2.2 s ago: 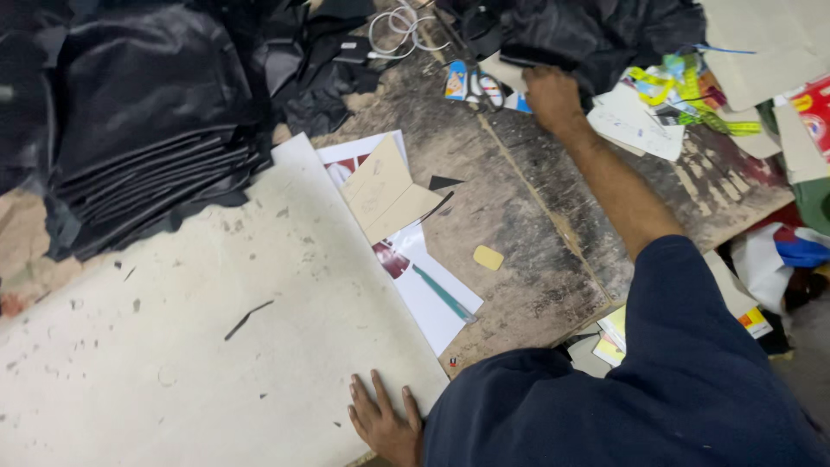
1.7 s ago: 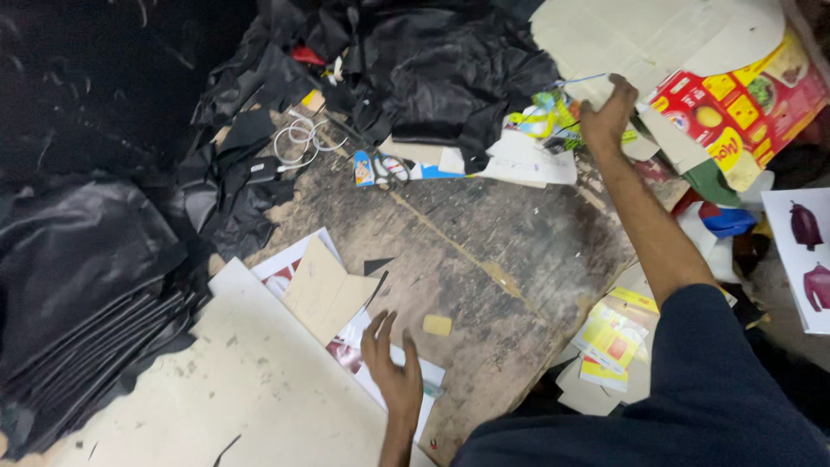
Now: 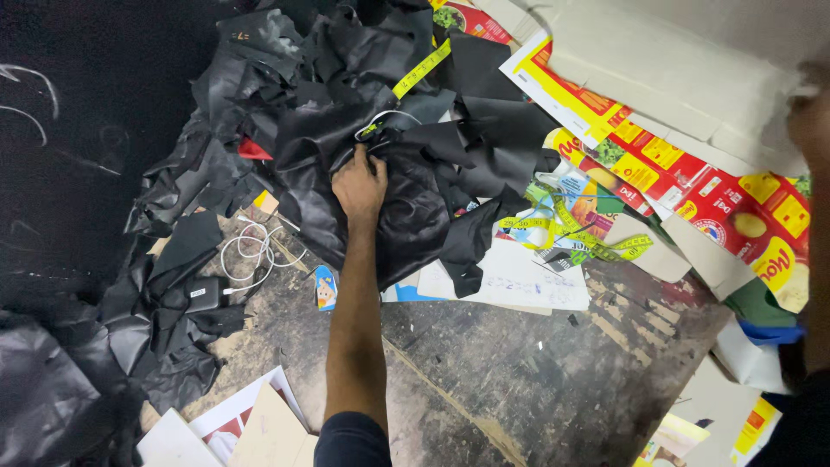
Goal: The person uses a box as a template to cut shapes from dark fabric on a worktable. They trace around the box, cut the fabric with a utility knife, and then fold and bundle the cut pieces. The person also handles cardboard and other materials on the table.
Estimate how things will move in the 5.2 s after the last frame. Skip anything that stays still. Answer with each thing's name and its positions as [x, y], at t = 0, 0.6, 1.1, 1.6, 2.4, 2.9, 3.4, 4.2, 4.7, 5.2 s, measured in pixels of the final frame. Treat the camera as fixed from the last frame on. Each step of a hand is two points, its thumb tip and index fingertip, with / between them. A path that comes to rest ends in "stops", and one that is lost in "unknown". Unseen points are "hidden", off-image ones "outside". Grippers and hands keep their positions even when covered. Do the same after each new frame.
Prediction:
red Mousline packaging sheet: [694, 188] [694, 188] [742, 204] [739, 185] hidden hidden [804, 175] [775, 158] stops
yellow packaging sheet with white border: [558, 91] [558, 91] [558, 91] [558, 91] hidden hidden [551, 91] [585, 72] stops
left hand: [373, 151]/[361, 140] [371, 151]/[361, 147] [365, 151]/[351, 137] [364, 145]/[354, 129] [360, 150]/[352, 134] [360, 151]/[352, 135] [364, 147]/[354, 130] [362, 147]/[353, 133] [358, 146]/[349, 127] [543, 140]/[523, 108]

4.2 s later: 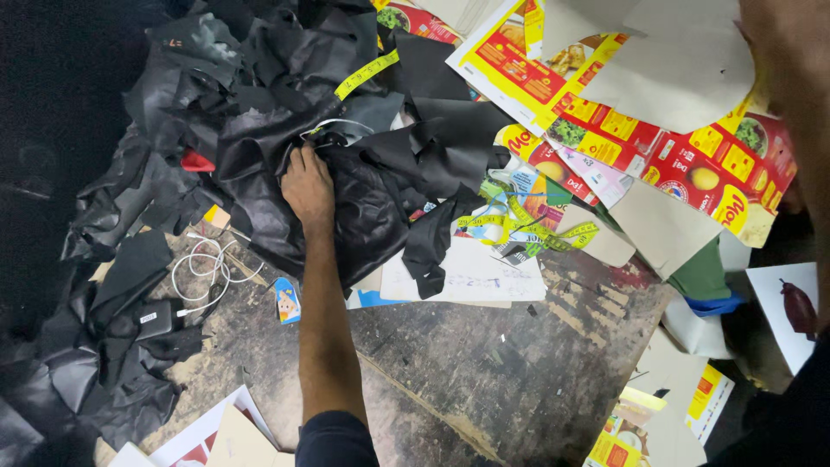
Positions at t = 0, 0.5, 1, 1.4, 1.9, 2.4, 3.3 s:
large grey cardboard garment pattern: hidden hidden hidden [598, 251] [545, 233] [556, 219] [556, 219]
left hand: [317, 153]/[306, 139] [312, 151]/[301, 133] [495, 136]/[474, 106] [479, 74]/[468, 76] [482, 61]/[484, 64] [507, 91]/[464, 68] [500, 103]/[477, 89]

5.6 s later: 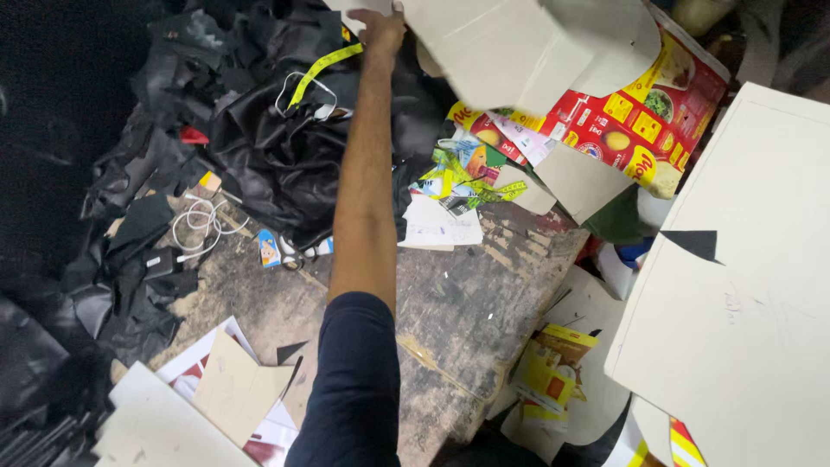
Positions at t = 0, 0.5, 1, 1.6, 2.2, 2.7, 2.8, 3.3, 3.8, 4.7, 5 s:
yellow packaging sheet with white border: [648, 448] [630, 390] outside outside outside outside outside outside [289, 287] hidden hidden
beige cardboard pattern with pointed corner: [733, 279] [566, 225] outside outside outside [318, 327] [341, 298] [363, 354] stops
curved yellow and red cardboard cutout: hidden [603, 361] outside outside outside outside outside outside outside outside outside
left hand: outside outside outside outside outside outside outside outside [248, 466]/[212, 465] outside outside
right hand: [595, 131]/[614, 103] [509, 211]/[511, 177] outside/[107, 443] outside outside unknown

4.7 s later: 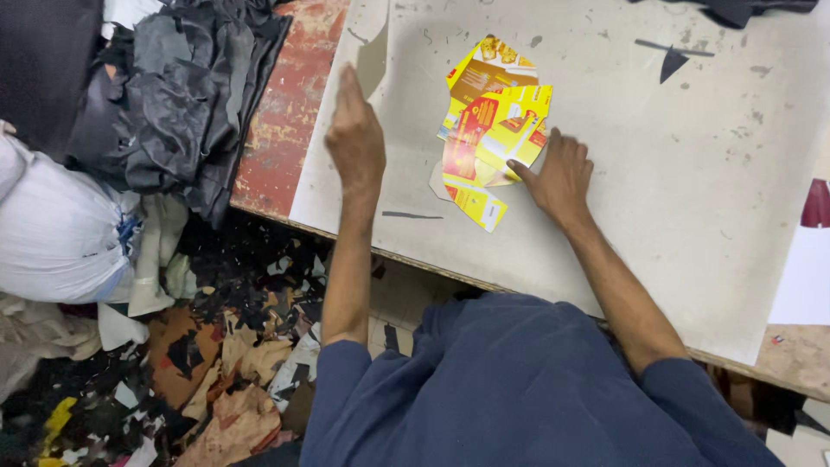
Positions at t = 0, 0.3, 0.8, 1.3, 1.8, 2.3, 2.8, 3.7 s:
long Mousline cardboard cutout: [370, 58] [415, 124] [422, 132] [420, 166] [460, 189] [720, 144] outside outside
curved yellow and red cardboard cutout: [486, 149] [494, 148] [482, 198] [512, 178] [412, 204] [627, 119] hidden hidden
brown and yellow cardboard cutout: [493, 71] [493, 71] [493, 71] [512, 103] [490, 141] [788, 155] outside outside
left hand: [364, 101]/[349, 66] [430, 192]/[430, 162] [328, 192]/[329, 184] [352, 197]/[341, 177] [456, 236]/[482, 220] [418, 201]/[417, 178] [523, 239]/[522, 194] [797, 456]/[824, 452]
right hand: [512, 168]/[556, 133] [522, 158]/[558, 133] [524, 185]/[561, 148] [541, 193]/[551, 169] [509, 215]/[507, 206] [708, 199]/[728, 184] [647, 255]/[652, 242] outside

